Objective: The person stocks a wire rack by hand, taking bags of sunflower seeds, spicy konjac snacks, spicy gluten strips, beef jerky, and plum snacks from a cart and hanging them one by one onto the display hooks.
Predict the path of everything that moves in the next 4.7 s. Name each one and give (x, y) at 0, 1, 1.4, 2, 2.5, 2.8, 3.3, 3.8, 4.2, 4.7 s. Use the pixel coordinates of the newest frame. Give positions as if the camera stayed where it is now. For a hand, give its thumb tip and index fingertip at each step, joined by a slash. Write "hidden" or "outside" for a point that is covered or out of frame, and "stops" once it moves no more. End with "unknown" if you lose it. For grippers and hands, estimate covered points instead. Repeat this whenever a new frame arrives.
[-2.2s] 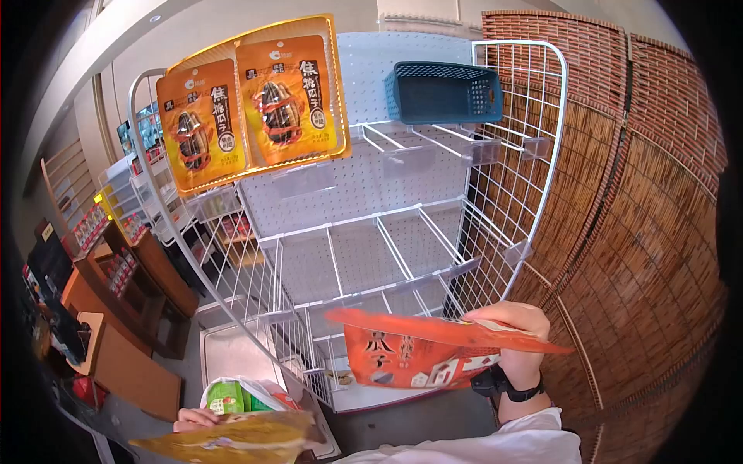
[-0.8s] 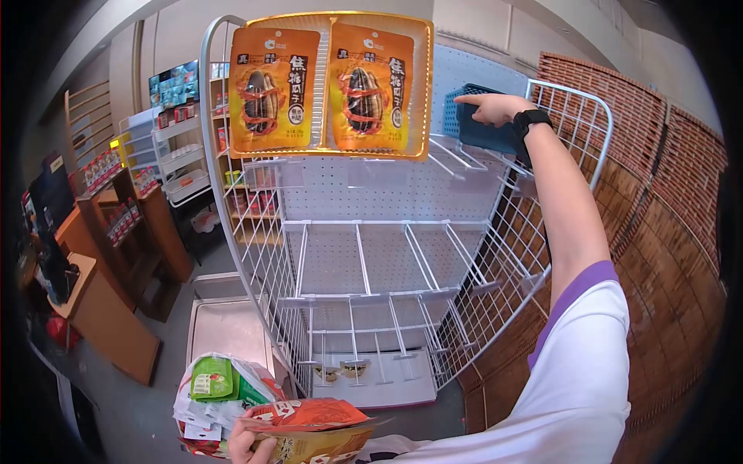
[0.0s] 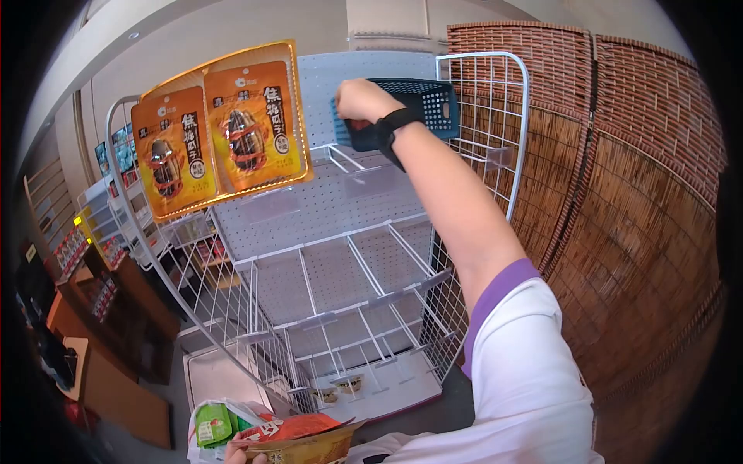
red sunflower seed bag: (290, 428) (293, 433) (308, 426) (305, 395) (362, 379) (389, 363) (452, 107) (379, 74) (381, 96) (375, 80)
olive-yellow sunflower seed bag: (304, 449) (306, 459) (322, 456) (316, 437) (339, 424) (353, 416) (339, 435) (324, 438) (318, 430) (315, 423)
dark teal plastic basket: (397, 114) (383, 113) (381, 114) (320, 120) stops
left hand: (264, 457)/(259, 461) (266, 462)/(262, 460) (276, 454)/(274, 450) (253, 429)/(249, 418) (262, 412)/(261, 395) (278, 412)/(276, 395) (298, 434)/(295, 428) (274, 440)/(272, 428) (272, 439)/(269, 428) (273, 432)/(272, 422)
right hand: (349, 109)/(346, 112) (406, 139)/(395, 132) (400, 149)/(394, 141) (393, 399)/(333, 374) (414, 391)/(361, 372) (400, 398)/(362, 376) (546, 73)/(513, 63) (413, 49)/(398, 47) (414, 79)/(407, 73) (409, 52)/(401, 40)

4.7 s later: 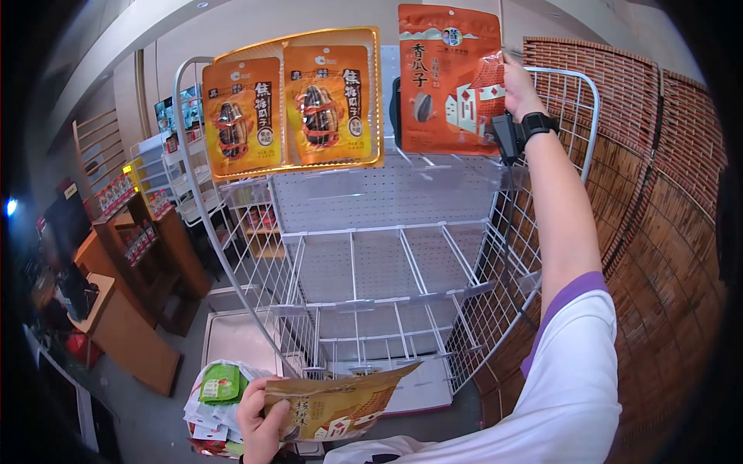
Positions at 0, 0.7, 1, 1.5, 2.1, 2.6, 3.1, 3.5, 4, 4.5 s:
red sunflower seed bag: (452, 81) (460, 86) (462, 85) (466, 92) stops
olive-yellow sunflower seed bag: (331, 406) (329, 400) (330, 395) (333, 359) (495, 239) (568, 87) (545, 96) (537, 101) (533, 107) (532, 110)
left hand: (286, 405)/(288, 396) (286, 403)/(287, 391) (288, 398)/(288, 387) (285, 370)/(281, 353) (430, 318)/(407, 269) (413, 326)/(413, 302) (395, 329)/(399, 316) (403, 333)/(408, 319) (389, 340)/(394, 329) (390, 339)/(397, 330)
right hand: (488, 59)/(482, 46) (516, 57)/(490, 64) (537, 61)/(507, 64) (480, 303)/(450, 223) (554, 240)/(555, 217) (603, 84)/(595, 77) (575, 96)/(567, 88) (568, 101)/(561, 100) (560, 103)/(560, 101) (567, 110)/(574, 102)

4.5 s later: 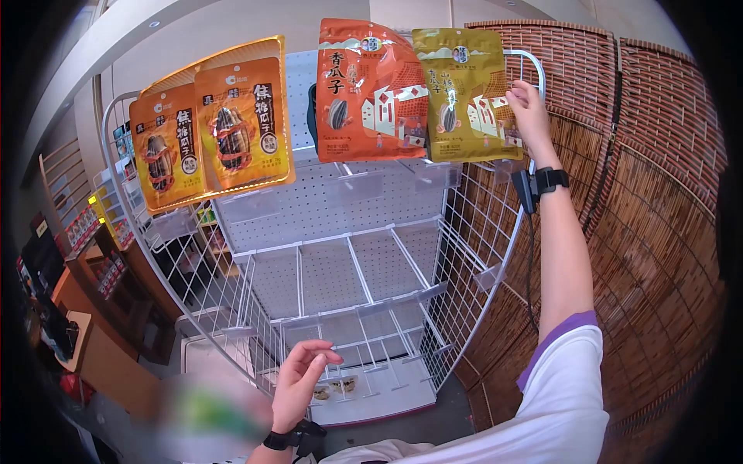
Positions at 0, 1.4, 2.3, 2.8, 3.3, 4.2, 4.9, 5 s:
left hand: (324, 358)/(330, 347) outside (193, 463)/(190, 460) (197, 462)/(192, 455) (186, 448)/(181, 442) (198, 450)/(192, 443) (204, 456)/(197, 448) (205, 458)/(199, 450)
right hand: (507, 91)/(515, 82) (248, 454)/(247, 451) (248, 452)/(233, 437) (251, 431)/(250, 426) (259, 454)/(248, 440) (250, 441)/(237, 430) (246, 433)/(243, 427) (252, 448)/(231, 432)

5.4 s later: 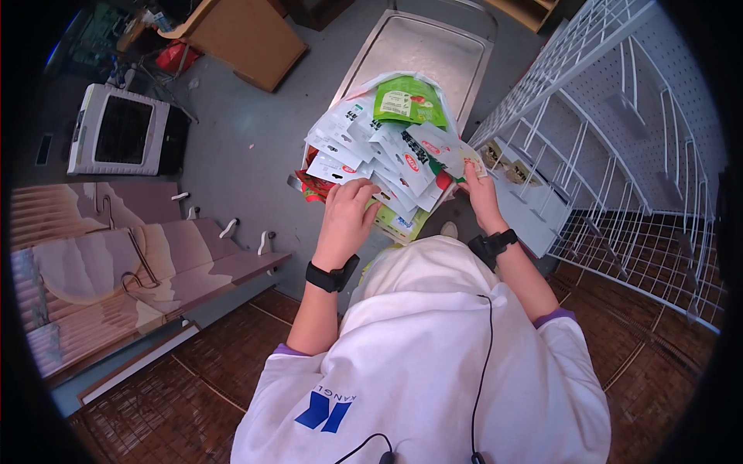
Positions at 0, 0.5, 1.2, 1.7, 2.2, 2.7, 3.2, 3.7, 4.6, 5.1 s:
green and white konjac snack bag: (443, 148) (432, 163) (432, 139) (459, 126) (482, 145) (466, 184) (449, 192) (458, 186) (458, 187) (649, 126)
green and white konjac snack bag: hidden hidden hidden hidden (525, 111) (502, 123) (482, 115) (472, 102) (482, 119) (441, 163)
green and white konjac snack bag: hidden hidden hidden hidden (553, 119) (533, 132) (522, 126) (497, 94) (473, 96) (475, 81)
left hand: (375, 206)/(376, 191) (414, 212)/(422, 189) (384, 187)/(385, 176) (395, 169)/(396, 151) (383, 168)/(382, 154) (414, 200)/(408, 136) (414, 213)/(423, 198) (409, 236)/(423, 192) (391, 207)/(409, 193) (406, 201)/(419, 185)
right hand: (466, 166)/(458, 164) (437, 194)/(434, 169) (448, 161)/(449, 158) (472, 139)/(467, 138) (543, 143)/(543, 129) (533, 155)/(514, 139) (525, 154)/(507, 139) (497, 195)/(518, 156) (501, 198)/(517, 192) (676, 169)/(685, 172)

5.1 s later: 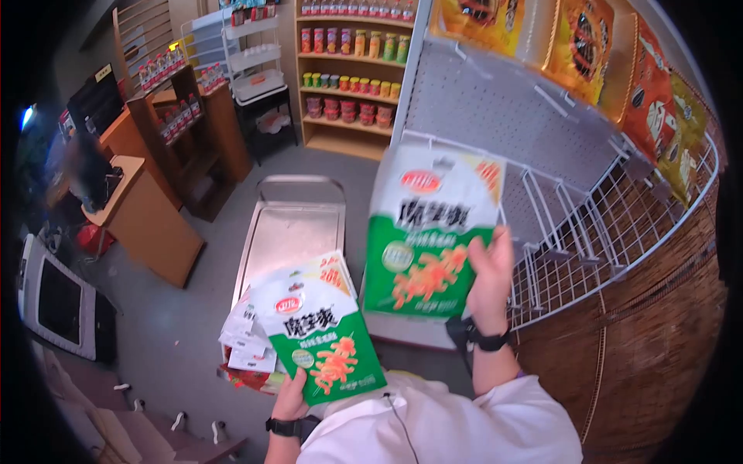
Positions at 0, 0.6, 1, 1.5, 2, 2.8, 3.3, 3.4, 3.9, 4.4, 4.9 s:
green and white konjac snack bag: (432, 232) (465, 195) (472, 161) (477, 161) (470, 141) (480, 130) (473, 131) (473, 128) (468, 117) (461, 98) (461, 98)
green and white konjac snack bag: (318, 264) (299, 271) (299, 271) (299, 270) (302, 266) (304, 266) (302, 266) (299, 267) (285, 272) (270, 277) (265, 272)
right hand: (470, 240)/(482, 234) (502, 198)/(505, 195) (511, 164)/(512, 160) (517, 171)/(520, 165) (505, 149)/(506, 146) (496, 167)/(489, 165) (469, 193)/(472, 182) (472, 189)/(474, 180) (476, 166)/(487, 151) (351, 355)/(348, 319) (350, 352)/(363, 345)

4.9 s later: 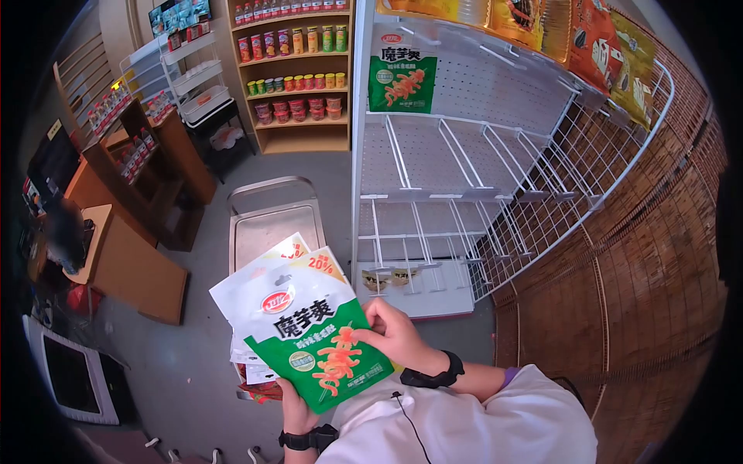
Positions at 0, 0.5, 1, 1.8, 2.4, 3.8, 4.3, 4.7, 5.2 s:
green and white konjac snack bag: (309, 333) (434, 178) (434, 111) (429, 89) (424, 100) hidden hidden hidden hidden
green and white konjac snack bag: (253, 278) (291, 322) (303, 326) (285, 328) (328, 304) (440, 115) (430, 112) stops
left hand: (278, 375)/(300, 353) (289, 372)/(299, 353) (314, 375)/(317, 356) (293, 378)/(296, 361) (295, 360)/(312, 341) (316, 371)/(333, 355) (310, 369)/(326, 353) (300, 369)/(316, 356) (249, 384)/(257, 378)
right hand: (356, 335)/(367, 324) (478, 185)/(483, 186) (474, 123)/(476, 119) (455, 117)/(459, 110) (355, 316)/(349, 306) (466, 133)/(461, 132) (455, 121)/(451, 123) (452, 116)/(445, 111) (457, 112)/(458, 101)

